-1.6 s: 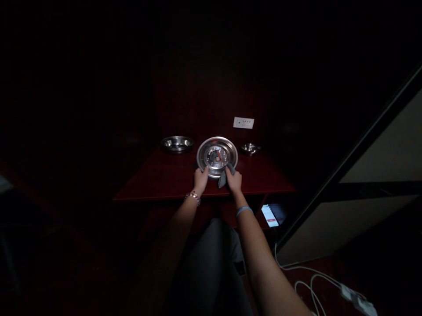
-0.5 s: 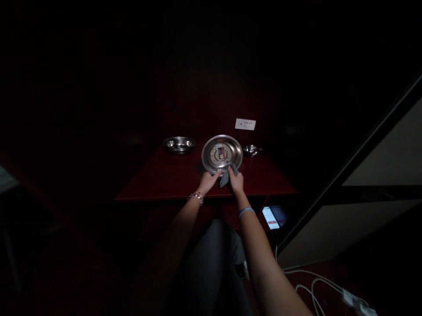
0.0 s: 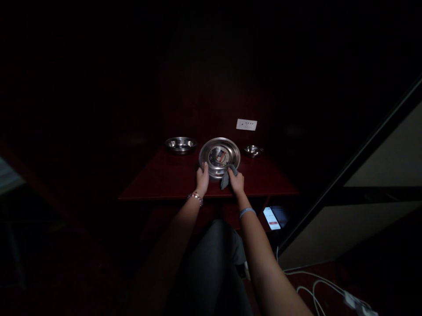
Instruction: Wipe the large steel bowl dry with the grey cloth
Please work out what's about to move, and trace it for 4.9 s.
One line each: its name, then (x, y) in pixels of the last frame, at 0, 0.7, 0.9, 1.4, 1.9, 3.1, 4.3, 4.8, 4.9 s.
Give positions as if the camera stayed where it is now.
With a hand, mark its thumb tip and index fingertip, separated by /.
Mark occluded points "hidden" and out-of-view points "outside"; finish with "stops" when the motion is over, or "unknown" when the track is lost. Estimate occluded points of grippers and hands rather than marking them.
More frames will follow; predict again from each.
left hand: (207, 163)/(210, 162) (216, 167)/(211, 161) (217, 167)/(212, 162) (217, 169)/(213, 164) (215, 169)/(213, 164) (207, 163)/(209, 162) (212, 168)/(209, 162) stops

